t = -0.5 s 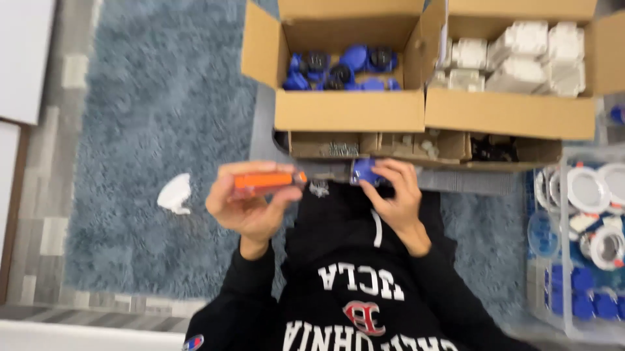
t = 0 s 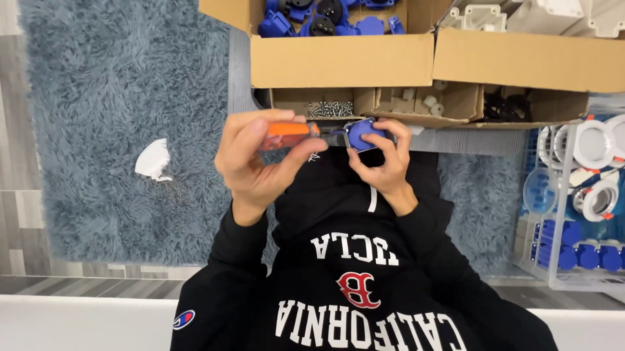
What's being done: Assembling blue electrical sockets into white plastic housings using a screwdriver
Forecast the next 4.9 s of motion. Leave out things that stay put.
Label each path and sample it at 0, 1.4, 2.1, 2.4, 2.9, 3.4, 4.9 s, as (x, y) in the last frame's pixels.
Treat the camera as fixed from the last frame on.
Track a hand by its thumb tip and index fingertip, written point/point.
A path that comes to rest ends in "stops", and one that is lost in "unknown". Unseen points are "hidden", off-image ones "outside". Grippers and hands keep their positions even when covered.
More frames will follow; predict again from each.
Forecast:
orange-handled screwdriver: (296, 133) (356, 133) (358, 136) (360, 134) (363, 137) (364, 136) (357, 131)
left hand: (320, 142)/(261, 117) (344, 123)/(376, 96) (368, 148)/(384, 101) (374, 140)/(391, 101) (371, 135)/(396, 107) (373, 139)/(400, 107) (381, 134)/(386, 97)

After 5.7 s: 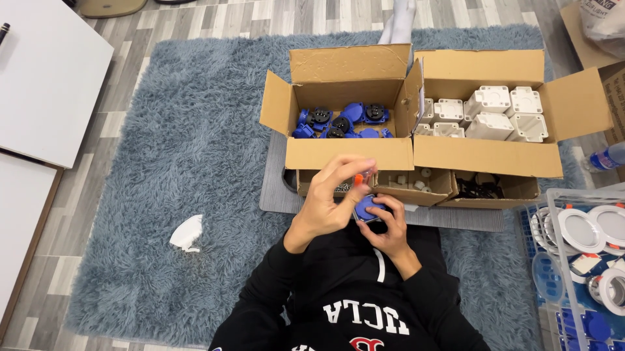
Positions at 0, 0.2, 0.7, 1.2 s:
left hand: (371, 188)/(376, 161) (369, 184)/(372, 159) (367, 186)/(373, 167) (354, 179)/(368, 161)

